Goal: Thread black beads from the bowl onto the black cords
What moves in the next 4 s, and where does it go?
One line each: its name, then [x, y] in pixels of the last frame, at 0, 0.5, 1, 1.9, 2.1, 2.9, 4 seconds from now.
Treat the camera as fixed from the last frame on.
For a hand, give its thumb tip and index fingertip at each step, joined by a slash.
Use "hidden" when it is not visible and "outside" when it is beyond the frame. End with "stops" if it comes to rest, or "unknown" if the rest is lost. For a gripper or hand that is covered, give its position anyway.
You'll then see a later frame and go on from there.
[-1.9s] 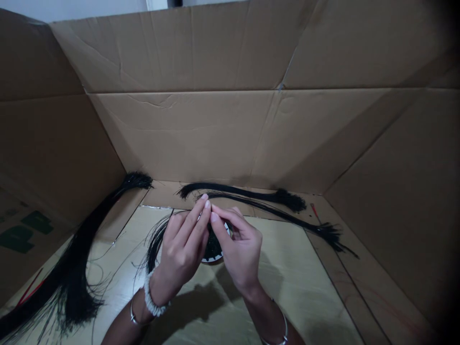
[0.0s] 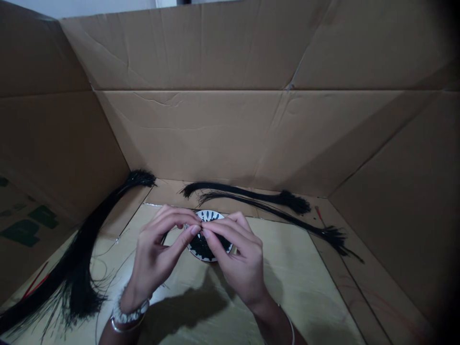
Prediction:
black cord with beads: [202, 225] [200, 226] [201, 227] [231, 218] [232, 211] [231, 196] [259, 187]
left hand: [197, 226]/[201, 228] [196, 224]/[198, 228] [199, 226]/[200, 229] [213, 243]/[218, 232] [212, 232]/[215, 234] [204, 227]/[205, 231] [191, 201]/[191, 204]
right hand: [207, 228]/[196, 226] [203, 230]/[197, 229] [203, 230]/[199, 233] [238, 197]/[236, 197] [242, 193]/[234, 189] [220, 204]/[219, 206] [255, 185]/[252, 188]

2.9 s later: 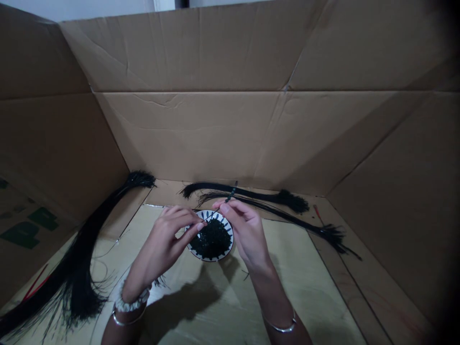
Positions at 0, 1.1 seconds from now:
black cord with beads: [231, 196] [258, 186]
left hand: [204, 226]/[206, 230] [192, 201]/[191, 204]
right hand: [220, 203]/[219, 206] [254, 185]/[251, 188]

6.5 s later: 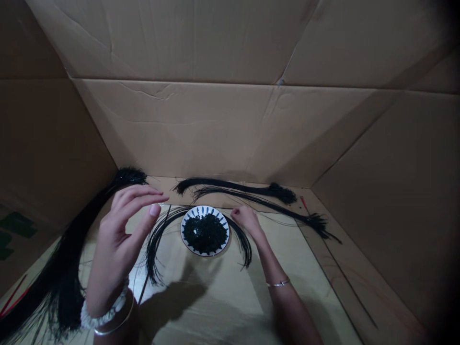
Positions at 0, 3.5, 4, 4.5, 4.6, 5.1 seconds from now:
thin black cord: hidden hidden hidden [236, 209] [233, 207] [233, 238]
left hand: [159, 206]/[170, 200] [198, 232]/[208, 231] [198, 234]/[208, 233] [198, 233]/[208, 232] [198, 233]/[209, 232] [236, 245]/[242, 247]

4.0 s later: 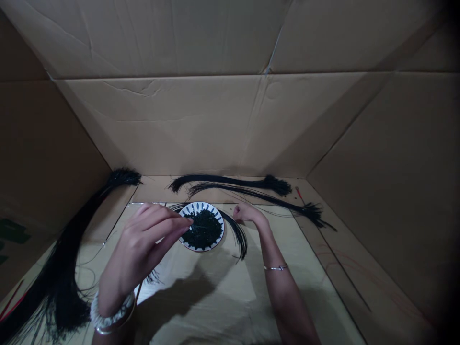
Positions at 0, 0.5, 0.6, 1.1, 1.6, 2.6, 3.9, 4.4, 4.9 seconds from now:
thin black cord: hidden [228, 202] [225, 201] [222, 231] [229, 234] [206, 218] [192, 219] [180, 218] [182, 219]
left hand: [182, 228]/[191, 227] [182, 228]/[192, 227] [183, 228]/[193, 226] [222, 237]/[229, 239] [221, 237]/[226, 240] [203, 221]/[203, 220] [191, 218]/[188, 225] [180, 215]/[174, 223] [182, 216]/[177, 225]

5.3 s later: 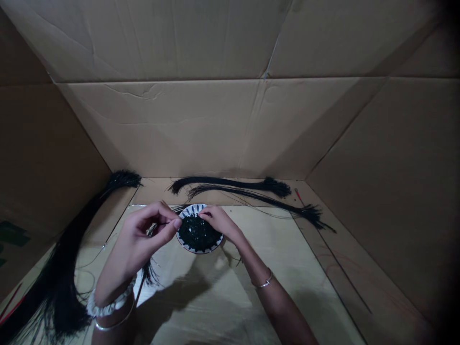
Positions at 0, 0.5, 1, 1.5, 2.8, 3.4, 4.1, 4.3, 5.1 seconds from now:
thin black cord: [182, 221] [189, 221] [193, 220] stops
left hand: [181, 220]/[175, 228] [190, 220]/[184, 230] [194, 219]/[190, 227] [195, 220]/[192, 228] stops
right hand: [200, 214]/[197, 218] [201, 208]/[199, 205] [205, 215]/[206, 209] [205, 216]/[208, 211] [204, 217]/[207, 211] [205, 215]/[204, 209] [202, 217]/[202, 212] stops

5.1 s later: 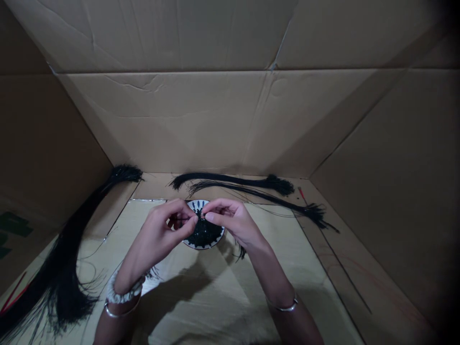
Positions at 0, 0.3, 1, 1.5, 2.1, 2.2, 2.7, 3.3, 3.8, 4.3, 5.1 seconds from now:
thin black cord: [198, 218] [199, 219] [202, 212] [203, 215] [198, 212] [198, 212] [195, 210] [193, 209] [193, 209] [191, 209] [195, 210]
left hand: [198, 217]/[195, 225] [200, 219]/[197, 225] [194, 214]/[199, 210] [201, 214]/[202, 215] [196, 210]/[197, 214] stops
right hand: [204, 216]/[204, 210] [201, 218]/[201, 213] [207, 215]/[204, 217] [212, 211]/[207, 211] [202, 225]/[202, 216] [201, 220]/[203, 216] [198, 204]/[195, 205] [207, 208]/[201, 198] [209, 216]/[210, 217] [200, 205]/[194, 204] [204, 207]/[197, 206]

